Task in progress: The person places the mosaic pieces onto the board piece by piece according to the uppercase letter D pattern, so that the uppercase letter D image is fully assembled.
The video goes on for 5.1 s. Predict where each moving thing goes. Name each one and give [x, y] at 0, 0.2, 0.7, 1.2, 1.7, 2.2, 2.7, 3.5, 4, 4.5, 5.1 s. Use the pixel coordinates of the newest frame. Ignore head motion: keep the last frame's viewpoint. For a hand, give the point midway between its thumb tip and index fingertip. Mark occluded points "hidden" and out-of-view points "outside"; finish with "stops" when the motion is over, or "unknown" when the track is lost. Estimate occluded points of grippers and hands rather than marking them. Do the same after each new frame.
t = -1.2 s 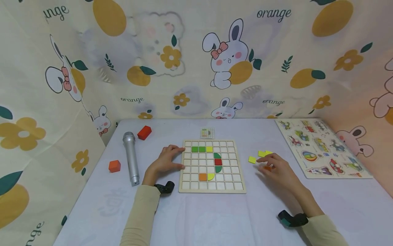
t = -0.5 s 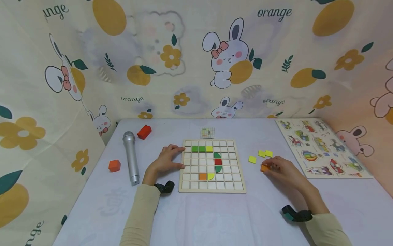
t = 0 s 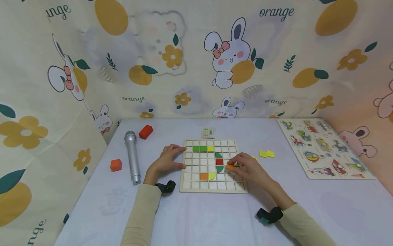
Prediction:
orange square mosaic tile: [230, 167] [217, 170] [196, 176] stops
yellow square mosaic tile: [255, 159] [255, 159] [255, 159] [255, 159] [255, 159] [255, 159] [255, 159] [238, 158] [204, 165] [196, 169] [196, 168]
right hand: [233, 168] [220, 171] [200, 178] [199, 178] [199, 176] [227, 160] [251, 159] [241, 157] [207, 166] [199, 169] [200, 166]

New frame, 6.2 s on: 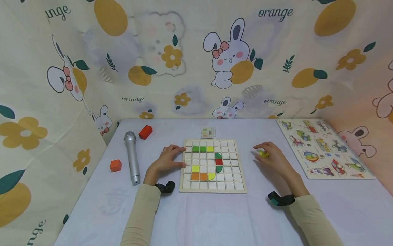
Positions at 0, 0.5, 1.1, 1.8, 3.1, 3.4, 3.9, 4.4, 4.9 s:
yellow square mosaic tile: [262, 154] [262, 154] [236, 155] [198, 161] stops
yellow square mosaic tile: [268, 154] [268, 154] [268, 154] [268, 154] [268, 154] [268, 154] [268, 154] [269, 154] [249, 150]
right hand: [258, 152] [264, 154] [239, 156] [201, 162] [222, 155] [245, 151] [265, 151] [272, 154] [252, 150]

